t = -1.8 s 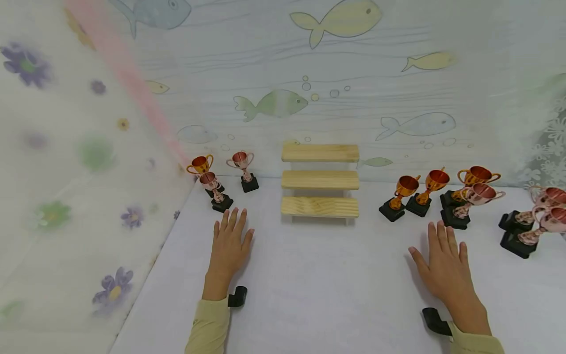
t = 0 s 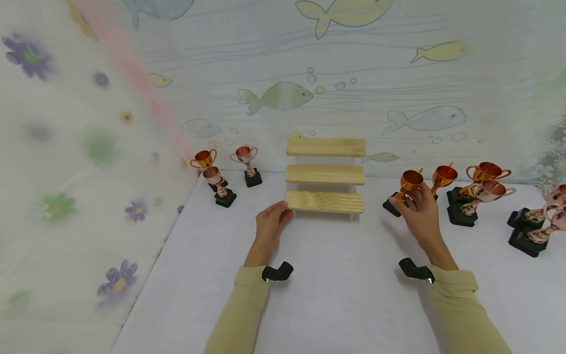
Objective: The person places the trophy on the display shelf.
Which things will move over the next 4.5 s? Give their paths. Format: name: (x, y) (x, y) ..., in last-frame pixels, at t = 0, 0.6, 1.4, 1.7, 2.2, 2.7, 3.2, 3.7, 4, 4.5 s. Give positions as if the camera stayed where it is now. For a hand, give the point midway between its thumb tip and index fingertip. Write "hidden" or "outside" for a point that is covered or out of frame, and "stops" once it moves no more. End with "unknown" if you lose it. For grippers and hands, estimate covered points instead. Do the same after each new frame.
gold trophy with black base: (403, 192) (402, 191) (397, 188) (397, 187) (394, 186) (391, 176) (370, 160) (346, 145) (335, 132) (323, 121)
right hand: (399, 186) (396, 180) (397, 174) (400, 172) (396, 172) (391, 164) (373, 145) (351, 128) (337, 118) (324, 105)

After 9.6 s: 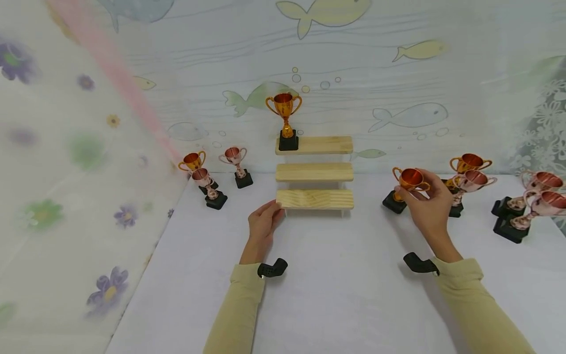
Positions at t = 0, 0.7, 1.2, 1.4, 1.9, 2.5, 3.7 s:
gold trophy with black base: (403, 189) (383, 194) (370, 176) (364, 169) (346, 151) (334, 136) (315, 120)
right hand: (402, 179) (383, 183) (369, 167) (363, 159) (345, 142) (331, 124) (309, 106)

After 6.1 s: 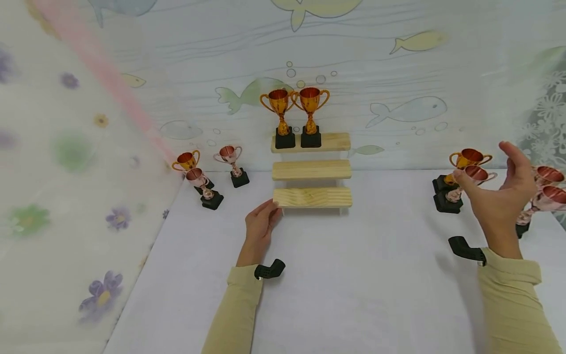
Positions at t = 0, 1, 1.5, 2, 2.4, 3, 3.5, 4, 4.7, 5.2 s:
rose-pink trophy with black base: (461, 189) (460, 188) (460, 191) (449, 192) (426, 203) (383, 210) (359, 200) (353, 172) (349, 137) (346, 117)
right hand: (474, 156) (468, 171) (466, 179) (447, 186) (420, 200) (380, 206) (356, 194) (351, 162) (347, 123) (342, 100)

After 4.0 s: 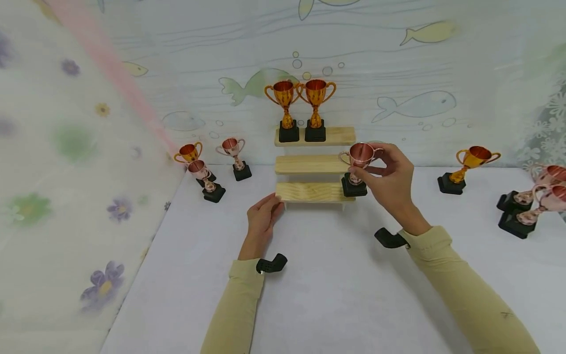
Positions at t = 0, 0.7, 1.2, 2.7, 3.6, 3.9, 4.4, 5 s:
rose-pink trophy with black base: (358, 168) (355, 132) (353, 111) (346, 109) stops
right hand: (357, 158) (353, 118) (349, 93) (351, 99) (453, 110) (480, 120) (483, 141) (473, 153)

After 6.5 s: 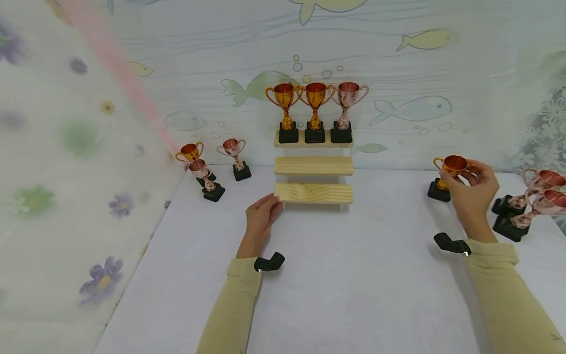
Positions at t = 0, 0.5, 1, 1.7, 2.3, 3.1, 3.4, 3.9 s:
gold trophy with black base: (447, 177) (422, 185) (386, 192) (349, 176) (318, 155) (296, 149) (290, 146) (285, 144)
right hand: (449, 165) (419, 175) (384, 182) (348, 167) (318, 145) (296, 136) (288, 133) (283, 132)

